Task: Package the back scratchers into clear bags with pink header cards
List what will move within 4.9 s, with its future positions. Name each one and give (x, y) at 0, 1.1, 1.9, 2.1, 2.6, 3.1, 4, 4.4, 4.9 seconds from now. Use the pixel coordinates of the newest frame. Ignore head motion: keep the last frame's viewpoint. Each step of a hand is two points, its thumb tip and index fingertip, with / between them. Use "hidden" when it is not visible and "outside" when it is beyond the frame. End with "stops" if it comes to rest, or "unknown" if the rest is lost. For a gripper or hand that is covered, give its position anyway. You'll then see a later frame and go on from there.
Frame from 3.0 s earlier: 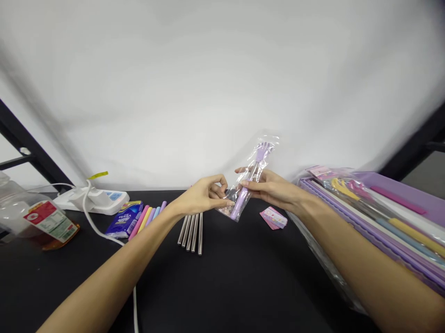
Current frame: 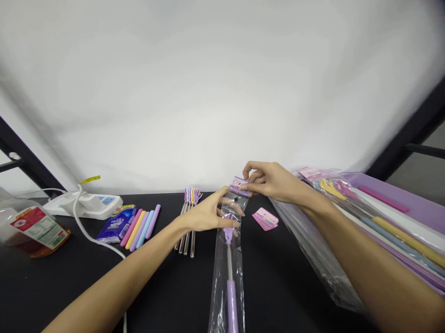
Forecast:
purple back scratcher in a clear bag: (229, 268) (235, 262) (235, 263) (235, 264) (258, 216) (374, 198) hidden hidden hidden
pink header card: (241, 187) (235, 194) (230, 198) (231, 194) (215, 164) (324, 141) hidden hidden hidden
left hand: (241, 227)/(241, 197) (244, 218)/(243, 210) (242, 215)/(244, 212) (245, 214)/(243, 220) (233, 174)/(228, 178) (320, 198)/(309, 190) (270, 187)/(265, 192) (178, 193)/(179, 195) (140, 224)/(156, 213)
right hand: (243, 188)/(247, 182) (238, 197)/(238, 189) (240, 198)/(235, 196) (235, 194)/(236, 183) (244, 209)/(254, 200) (364, 191)/(363, 184) (296, 175)/(296, 178) (209, 195)/(211, 196) (196, 219)/(200, 211)

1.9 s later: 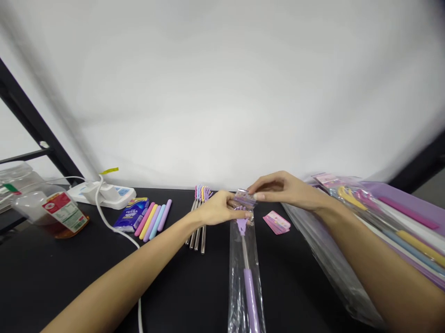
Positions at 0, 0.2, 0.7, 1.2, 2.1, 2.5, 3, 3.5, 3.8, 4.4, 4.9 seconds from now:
purple back scratcher in a clear bag: (246, 262) (246, 263) (272, 218) (400, 210) hidden hidden hidden hidden hidden hidden hidden
pink header card: (244, 198) (246, 194) (231, 163) (347, 146) hidden hidden hidden hidden hidden hidden hidden
telescopic metal back scratcher with purple claw: (204, 234) (204, 234) (204, 234) (204, 234) (204, 234) (204, 234) (202, 227) (220, 222) (221, 203) (238, 167) (246, 167)
purple handle grip: (165, 215) (165, 215) (165, 215) (165, 215) (165, 215) (165, 215) (165, 215) (165, 215) (181, 222) (199, 208) (195, 199)
left hand: (255, 216)/(256, 213) (258, 215)/(255, 220) (248, 174)/(241, 177) (340, 205)/(327, 196) (286, 190)/(280, 195) (191, 189)/(191, 191) (153, 216)/(167, 207) (189, 209)/(185, 211) (188, 213)/(185, 209) (209, 209)/(207, 210) (211, 197)/(209, 203)
right hand: (254, 198)/(248, 197) (249, 194)/(250, 183) (259, 210)/(269, 202) (389, 202)/(388, 194) (315, 179)/(314, 183) (221, 193)/(224, 195) (206, 216)/(211, 208) (218, 212)/(221, 201) (221, 196)/(221, 192) (242, 160)/(244, 164) (249, 160)/(251, 164)

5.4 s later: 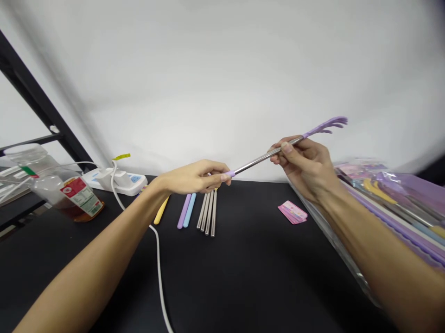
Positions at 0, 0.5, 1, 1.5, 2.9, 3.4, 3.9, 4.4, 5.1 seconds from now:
telescopic metal back scratcher with purple claw: (282, 149) (285, 152) (266, 176) (267, 174) (257, 181) (260, 192) (254, 184) (250, 175) (239, 170)
purple handle grip: (225, 176) (252, 170) (234, 170) hidden hidden (246, 186) (204, 173) (171, 162) (139, 141)
left hand: (236, 179)/(228, 189) (241, 175)/(234, 187) (231, 176)/(228, 179) (246, 184)/(238, 198) (249, 185)/(241, 195) (250, 194)/(243, 196) (238, 186)/(239, 182) (208, 171)/(208, 173) (233, 170)/(226, 167)
right hand: (282, 146)/(280, 146) (278, 155)/(268, 149) (268, 160)/(282, 184) (269, 155)/(287, 179) (256, 184)/(265, 195) (252, 197)/(255, 203) (258, 196)/(257, 198) (272, 185)/(299, 187) (288, 184)/(311, 193)

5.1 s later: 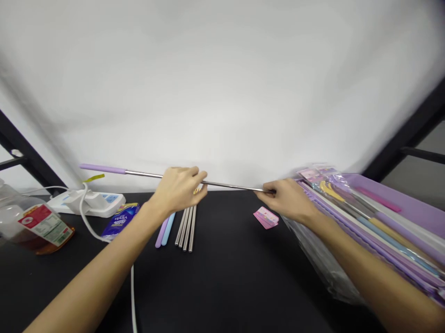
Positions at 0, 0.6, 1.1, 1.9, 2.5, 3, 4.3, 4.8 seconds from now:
telescopic metal back scratcher with purple claw: (212, 183) (209, 186) (201, 183) (224, 183) (245, 194) (244, 182) (215, 170) (240, 180)
purple handle grip: (103, 168) (78, 170) (65, 165) (138, 169) (182, 189) (217, 182) (115, 157) (148, 174)
left hand: (207, 183)/(202, 181) (205, 185)/(199, 185) (195, 181)/(191, 183) (201, 180)/(200, 183) (220, 194)/(219, 196) (226, 185)/(216, 190) (182, 162)/(179, 163) (200, 176)/(202, 177)
right hand: (258, 192)/(277, 200) (269, 188)/(277, 202) (275, 188)/(282, 197) unknown

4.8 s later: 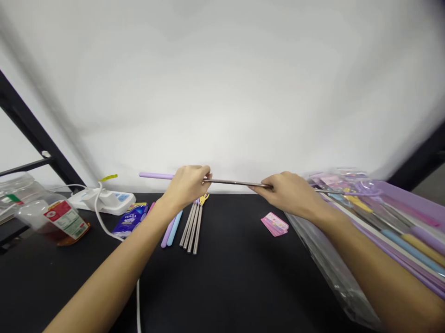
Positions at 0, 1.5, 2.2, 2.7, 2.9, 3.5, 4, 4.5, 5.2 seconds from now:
telescopic metal back scratcher with purple claw: (247, 183) (219, 178) (229, 184) (231, 185) (219, 179) (235, 184) (254, 186) (245, 184) (247, 192)
purple handle grip: (156, 175) (122, 174) (81, 186) (87, 185) (121, 172) (166, 181) (214, 184) (219, 187) (228, 192)
left hand: (206, 178)/(208, 180) (197, 176)/(197, 178) (215, 182)/(211, 185) (218, 182)/(214, 188) (201, 177)/(199, 181) (207, 180)/(206, 183) (210, 179)/(205, 183) (211, 187)/(208, 186) (227, 193)/(231, 188)
right hand: (250, 186)/(271, 199) (273, 185)/(273, 175) (270, 183)/(285, 188) (264, 183)/(277, 189) (275, 184)/(286, 189) (268, 186)/(274, 188) (262, 188)/(271, 191) (266, 189)/(277, 195) (251, 192)/(262, 198)

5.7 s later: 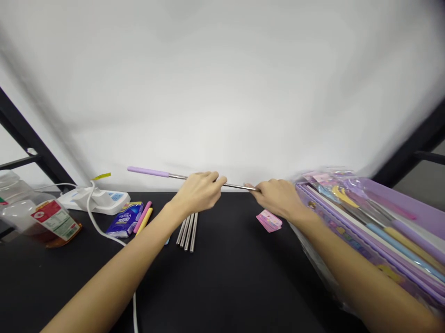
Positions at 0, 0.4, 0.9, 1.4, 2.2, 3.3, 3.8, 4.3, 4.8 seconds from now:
telescopic metal back scratcher with purple claw: (231, 186) (215, 179) (223, 183) (241, 184) (247, 198) (255, 206) (252, 207) (244, 204) (245, 210)
purple handle grip: (148, 171) (95, 159) (100, 173) (179, 186) (227, 197) (233, 205) (224, 205) (220, 203) (216, 205)
empty clear plastic bag: hidden hidden hidden hidden hidden (305, 231) (292, 211) (275, 209) (261, 190)
left hand: (212, 185)/(216, 183) (204, 178)/(201, 179) (212, 183)/(208, 185) (210, 181)/(210, 184) (232, 201)/(231, 196) (238, 207)/(234, 209) (229, 207)/(232, 207) (225, 206)/(225, 207) (224, 211)/(224, 210)
right hand: (252, 185)/(264, 195) (256, 182)/(270, 193) (253, 181)/(261, 189) (267, 176)/(275, 182) (243, 206)/(248, 207) (297, 213)/(293, 211) (267, 183)/(271, 188) (257, 191)/(251, 179) (260, 174)/(261, 181)

